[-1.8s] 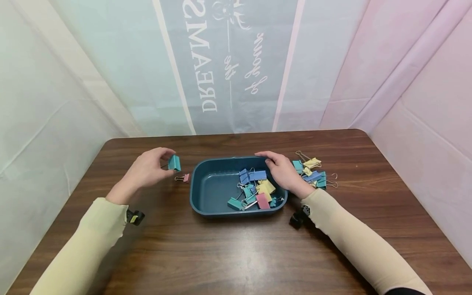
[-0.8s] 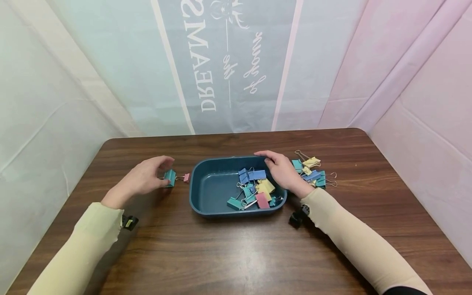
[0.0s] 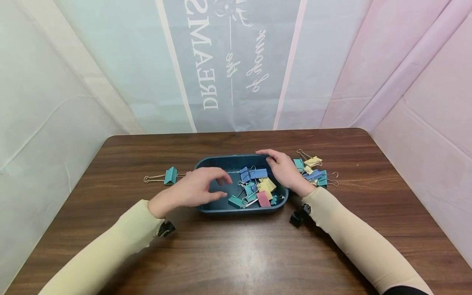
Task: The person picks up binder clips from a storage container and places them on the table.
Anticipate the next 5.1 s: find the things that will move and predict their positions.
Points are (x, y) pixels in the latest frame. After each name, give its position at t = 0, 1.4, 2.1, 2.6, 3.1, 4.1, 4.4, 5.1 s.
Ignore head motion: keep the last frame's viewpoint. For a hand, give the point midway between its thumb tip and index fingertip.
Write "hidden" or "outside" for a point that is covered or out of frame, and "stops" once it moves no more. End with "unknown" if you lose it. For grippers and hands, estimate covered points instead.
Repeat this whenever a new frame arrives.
large teal binder clip: (237, 202) (236, 200) (227, 186) (195, 177) (178, 188) (177, 195) stops
left hand: (231, 191) (238, 202) (224, 180) (189, 171) (172, 184) (177, 189) (192, 183) (232, 161)

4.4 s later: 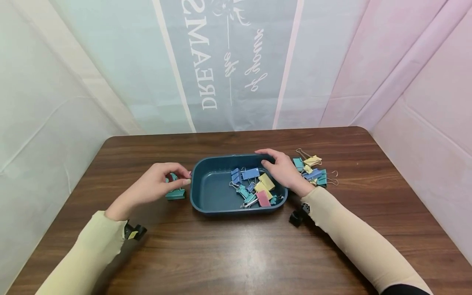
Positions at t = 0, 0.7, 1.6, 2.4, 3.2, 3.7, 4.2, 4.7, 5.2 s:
medium blue binder clip: (236, 175) (236, 175) (236, 175) (239, 176) (237, 172) (228, 164) (205, 166) (172, 176) (155, 191)
large blue binder clip: (251, 174) (251, 174) (251, 174) (251, 174) (253, 171) (237, 171) stops
left hand: (191, 183) (231, 161) (249, 169) (249, 180) (246, 175) (238, 168) (212, 169) (174, 180) (157, 193)

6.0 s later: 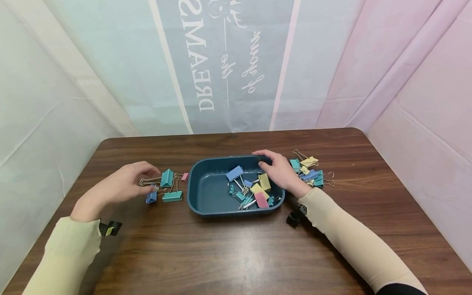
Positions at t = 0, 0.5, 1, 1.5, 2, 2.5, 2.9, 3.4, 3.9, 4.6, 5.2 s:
small teal binder clip: (232, 189) (232, 189) (232, 189) (231, 189) (227, 187) (202, 179) (178, 176) (161, 187) stops
left hand: (159, 183) (197, 176) (231, 189) (238, 193) (234, 190) (207, 182) (180, 179) (163, 189) (163, 185) (207, 165) (236, 153)

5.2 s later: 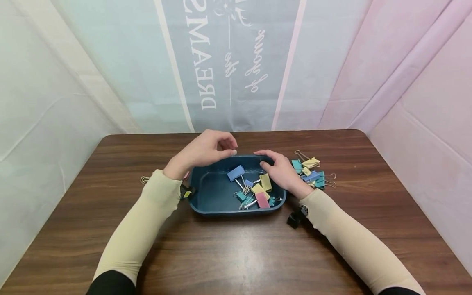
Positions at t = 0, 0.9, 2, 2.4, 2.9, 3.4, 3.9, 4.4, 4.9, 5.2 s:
large blue binder clip: (236, 173) (237, 173) (238, 180) (240, 178) (235, 170) (226, 160) (184, 165) (163, 176) stops
left hand: (238, 152) (241, 175) (247, 179) (251, 175) (246, 168) (235, 158) (191, 161) (169, 172) stops

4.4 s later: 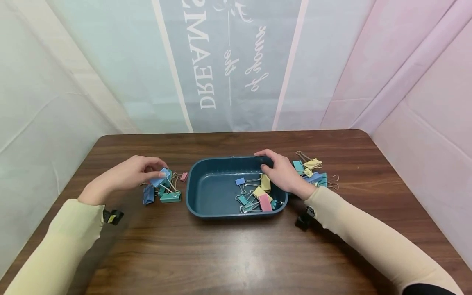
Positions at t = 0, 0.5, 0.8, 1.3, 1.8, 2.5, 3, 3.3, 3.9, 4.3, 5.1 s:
large pink binder clip: (265, 202) (265, 202) (265, 202) (265, 202) (265, 202) (265, 202) (265, 202) (265, 203) (263, 201) (256, 190) (202, 187)
left hand: (166, 174) (166, 174) (166, 172) (182, 164) (226, 175) (260, 205) (266, 197) (268, 208) (269, 209) (263, 198) (206, 190)

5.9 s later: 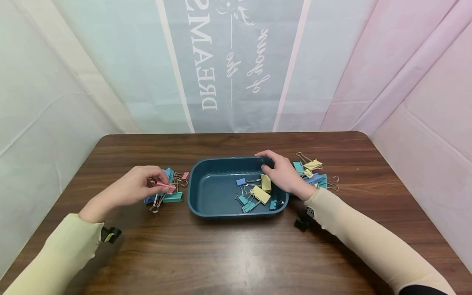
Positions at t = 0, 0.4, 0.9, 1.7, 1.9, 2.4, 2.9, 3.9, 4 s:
left hand: (167, 191) (167, 189) (180, 185) (240, 178) (245, 178) (254, 177) (250, 187) (247, 184) (247, 182)

